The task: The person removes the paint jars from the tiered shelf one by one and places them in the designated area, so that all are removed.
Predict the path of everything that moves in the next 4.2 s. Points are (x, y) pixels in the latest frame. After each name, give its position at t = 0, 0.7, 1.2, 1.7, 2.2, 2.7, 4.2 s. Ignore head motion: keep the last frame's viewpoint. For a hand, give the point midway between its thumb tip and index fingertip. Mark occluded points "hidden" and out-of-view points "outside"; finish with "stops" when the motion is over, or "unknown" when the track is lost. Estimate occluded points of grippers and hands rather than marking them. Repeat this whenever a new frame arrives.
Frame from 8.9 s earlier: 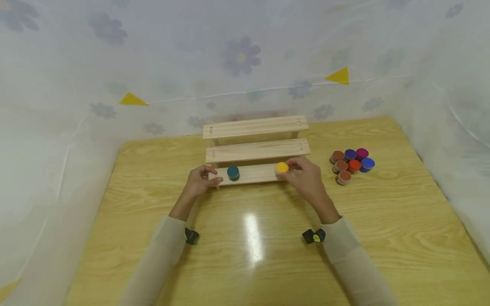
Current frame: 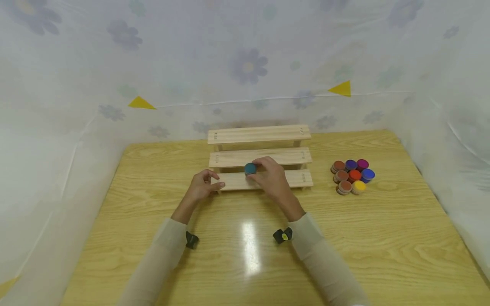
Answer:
teal paint jar: (250, 171) (275, 168) (292, 166) (309, 166) (331, 170) (356, 173) (373, 186)
right hand: (252, 171) (277, 167) (294, 166) (312, 166) (334, 170) (360, 173) (379, 183)

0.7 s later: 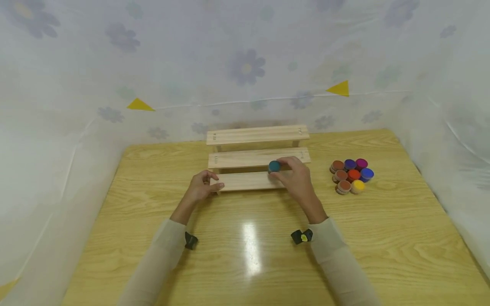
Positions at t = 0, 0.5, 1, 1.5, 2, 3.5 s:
teal paint jar: (274, 168) (290, 166) (308, 166) (330, 170) (354, 173) (373, 185)
right hand: (275, 168) (292, 166) (311, 166) (333, 170) (358, 173) (378, 183)

